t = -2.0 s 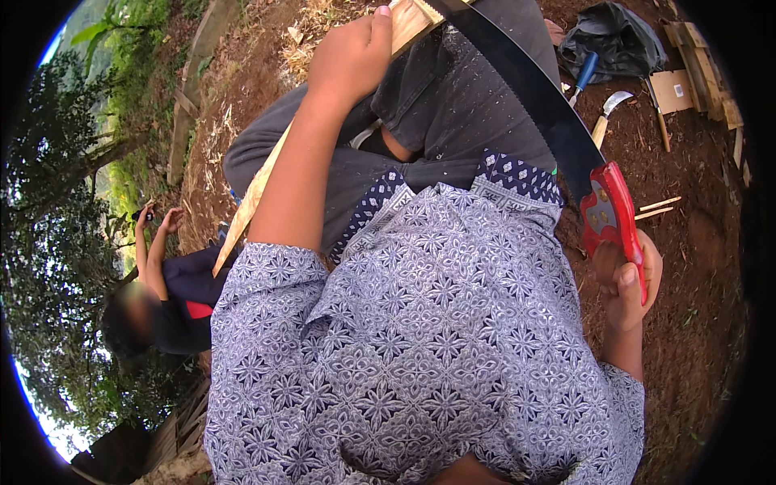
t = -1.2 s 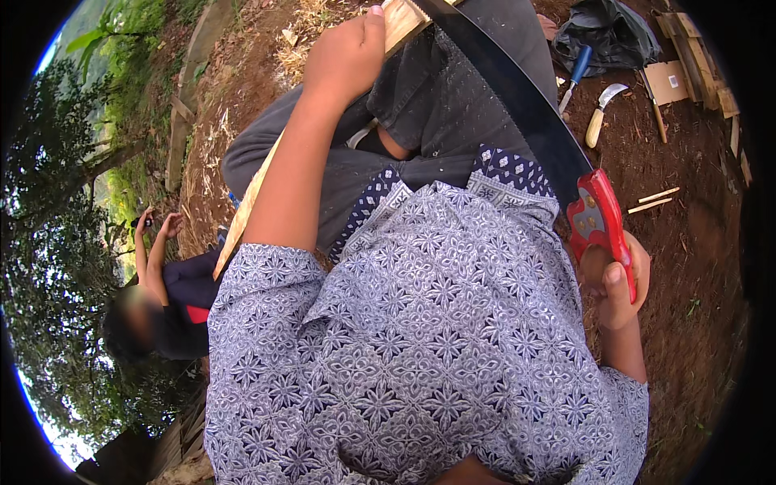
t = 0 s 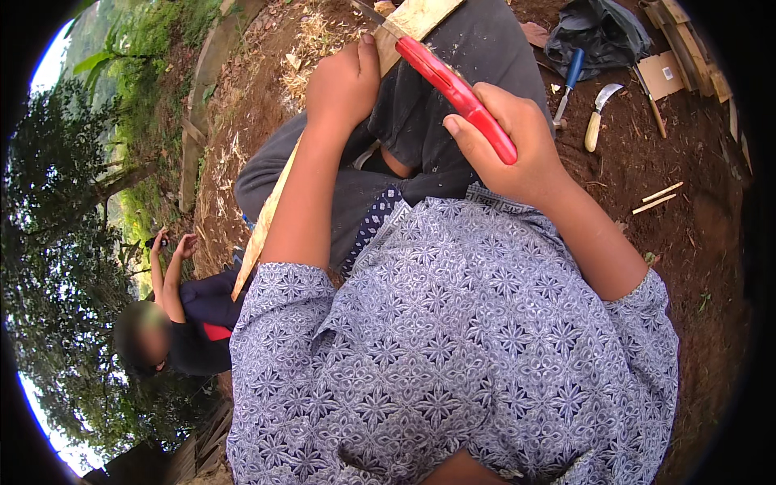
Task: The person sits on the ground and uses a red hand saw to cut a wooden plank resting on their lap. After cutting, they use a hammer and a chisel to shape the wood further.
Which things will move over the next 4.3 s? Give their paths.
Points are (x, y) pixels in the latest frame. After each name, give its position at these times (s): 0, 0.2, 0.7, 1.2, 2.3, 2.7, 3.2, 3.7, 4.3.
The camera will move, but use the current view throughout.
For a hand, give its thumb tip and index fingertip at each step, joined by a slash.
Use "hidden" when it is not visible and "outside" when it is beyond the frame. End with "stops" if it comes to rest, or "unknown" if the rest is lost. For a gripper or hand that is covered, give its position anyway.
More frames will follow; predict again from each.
red-handled hand saw: (400, 44) (456, 94) (481, 44) (433, 6) outside outside (695, 62) (669, 159) (645, 164)
long tapered wooden plank: (306, 127) (303, 136) (303, 134) (301, 139) (302, 75) (308, 91) (390, 126) (407, 142) (410, 144)
left hand: (368, 38)/(366, 59) (366, 38)/(366, 60) (368, 37)/(367, 60) (367, 39)/(366, 64) (327, 43)/(294, 34) (335, 46)/(306, 15) (433, 108)/(443, 31) (467, 130)/(486, 64) (470, 126)/(486, 83)
right hand: (452, 126)/(478, 130) (507, 197)/(528, 197) (566, 117)/(554, 134) (580, 106)/(579, 138) (618, 99)/(612, 121) (631, 95)/(618, 109) (666, 120)/(645, 104) (593, 166)/(609, 163) (552, 145)/(559, 140)

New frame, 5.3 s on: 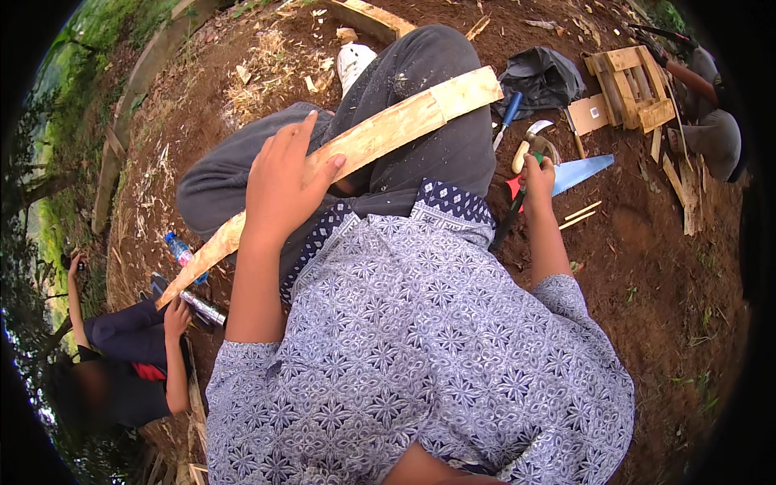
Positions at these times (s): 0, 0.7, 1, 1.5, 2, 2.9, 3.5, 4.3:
long tapered wooden plank: (325, 161) (336, 155) (342, 152) (353, 150) (321, 163) (360, 158) (345, 161) (343, 154)
claw hammer with green and black handle: (519, 194) (527, 128) (518, 147) (526, 151) (507, 146) (533, 93) (573, 113) (552, 126)
blue-handled chisel: (507, 120) (507, 120) (507, 118) (515, 123) (510, 115) (492, 67) (436, 52) (465, 50)
left hand: (338, 158)/(315, 116) (282, 189)/(281, 172) (295, 169)/(296, 153) (365, 119)/(367, 105) (433, 145)/(427, 88) (457, 64)/(446, 25) (395, 5)/outside (426, 3)/outside
right hand: (525, 154)/(528, 157) (515, 80)/(522, 92) (498, 119)/(513, 124) (515, 121)/(527, 127) (502, 120)/(513, 123) (465, 75)/(476, 69) (515, 67)/(540, 97) (503, 83)/(515, 105)

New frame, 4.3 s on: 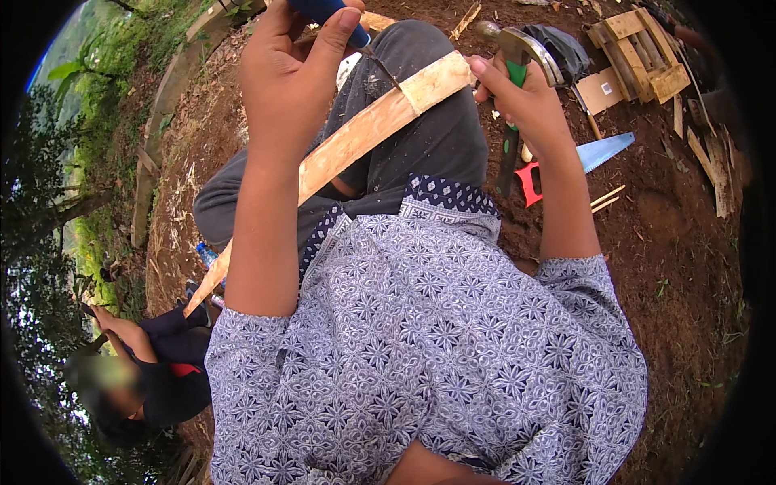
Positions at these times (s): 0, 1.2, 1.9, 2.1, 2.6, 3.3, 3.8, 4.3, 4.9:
long tapered wooden plank: (325, 160) (285, 182) (193, 227) (185, 203) (261, 196) (258, 213) (274, 224) (206, 134) (274, 112)
claw hammer with green and black handle: (514, 97) (520, 136) (649, 146) hidden (407, 41) (411, 71) (373, 73) (414, 41) (409, 62)
blue-handled chisel: (361, 44) (273, 191) (174, 205) (166, 218) (243, 246) (239, 256) (257, 248) (222, 121) (249, 113)
thick brown wooden block: (377, 22) (377, 22) (377, 22) (377, 22) (354, 20) (343, 114) (312, 122) stops
left hand: (345, 7)/outside (315, 192)/(292, 157) (209, 195)/(181, 181) (195, 196)/(177, 195) (257, 228)/(235, 221) (257, 242)/(232, 226) (274, 239)/(251, 215) (216, 136)/(215, 117) (254, 123)/(269, 103)
right hand: (475, 64)/(495, 85) (495, 94)/(484, 93) unknown

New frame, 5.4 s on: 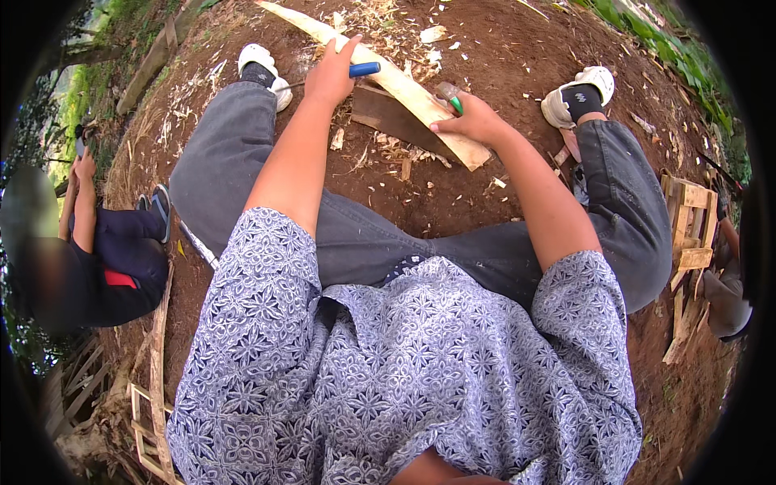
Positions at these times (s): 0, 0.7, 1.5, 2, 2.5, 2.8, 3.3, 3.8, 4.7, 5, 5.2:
long tapered wooden plank: (386, 73) (397, 87) (398, 111) (428, 168) stops
claw hammer with green and black handle: (473, 124) (491, 145) (473, 164) (549, 133) (615, 168) (606, 178) (596, 169) (576, 157) (559, 138) (552, 131) (529, 129)
blue-handled chisel: (333, 75) (353, 124) (373, 120) (411, 97) (433, 108) (432, 116) (424, 110) (416, 108) (436, 115) (439, 122) (431, 113)
thick brown wooden block: (406, 121) (419, 162) (450, 149) stops
left hand: (346, 73)/(357, 37) (374, 130)/(357, 131) (399, 94)/(383, 100) (424, 23)/(418, 44) (471, 87)/(449, 90) (471, 102)/(450, 109) (458, 90)/(440, 106) (445, 85)/(432, 103) (469, 109)/(450, 116) (478, 126)/(453, 124) (471, 113)/(447, 111)
right hand: (431, 132)/(448, 109) (446, 144)/(460, 131) (425, 159)/(446, 151) (497, 77)/(501, 84) (617, 92)/(589, 91) (627, 104)/(603, 66) (572, 89)/(562, 65) (547, 109)/(546, 73) (535, 120)/(537, 103) (524, 111)/(521, 97) (497, 110)/(497, 97)

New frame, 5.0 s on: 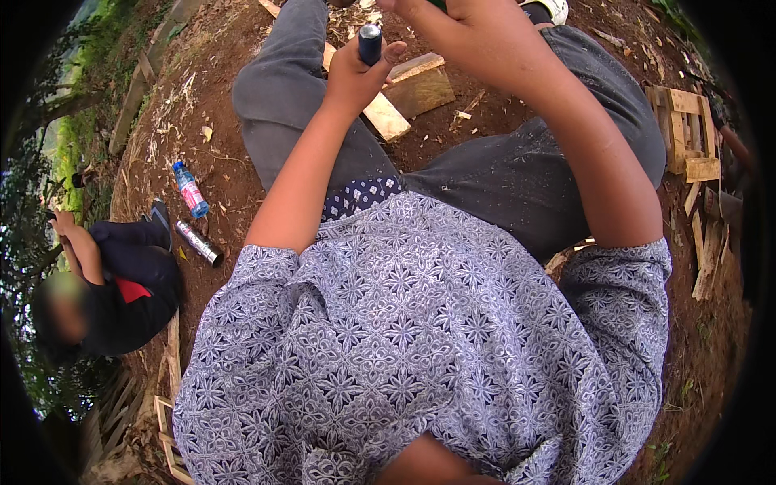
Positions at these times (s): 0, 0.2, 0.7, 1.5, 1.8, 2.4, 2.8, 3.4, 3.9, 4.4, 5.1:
claw hammer with green and black handle: (443, 6) (435, 21) outside outside (507, 28) (534, 73) (424, 21) outside outside (505, 22) (475, 2)
blue-handled chisel: (370, 56) (361, 50) (366, 48) (333, 42) (354, 44) (367, 48) (367, 48) (346, 30) (368, 38) (377, 48) (382, 49)
left hand: (404, 47)/(387, 57) (395, 38)/(380, 47) (398, 37)/(380, 51) (343, 8)/(339, 26) (382, 24)/(365, 39) (400, 39)/(381, 53) (401, 33)/(385, 47) (355, 8)/(352, 23) (400, 32)/(389, 43) (406, 43)/(393, 50) (410, 34)/(398, 48)
right hand: outside (390, 11)/(397, 6) outside outside outside outside (393, 26)/(407, 17) outside outside outside outside

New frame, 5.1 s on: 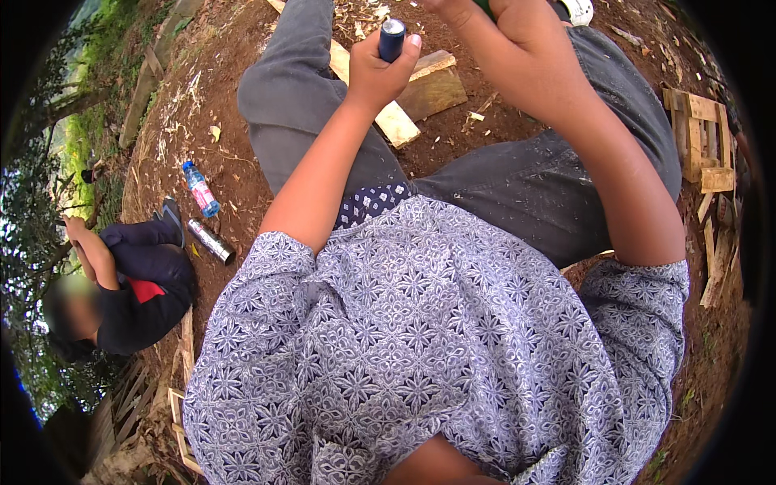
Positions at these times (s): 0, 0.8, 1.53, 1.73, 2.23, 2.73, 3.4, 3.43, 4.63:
claw hammer with green and black handle: (487, 10) (544, 86) (487, 12) (561, 103) (562, 102) (546, 71) (465, 11) (463, 2) (524, 28)
blue-handled chisel: (389, 53) (355, 42) (378, 43) (378, 41) (379, 38) (386, 40) (383, 35) (376, 35) (355, 38)
left hand: (418, 38)/(406, 51) (374, 14)/(364, 31) (404, 27)/(392, 46) (405, 27)/(394, 46) (406, 26)/(395, 41) (414, 31)/(404, 44) (408, 23)/(401, 38) (406, 24)/(399, 38) (370, 12)/(361, 28)
right hand: (418, 9)/outside outside outside/(463, 17) outside/(460, 6) outside/(468, 7) outside (420, 9)/(445, 7) outside outside

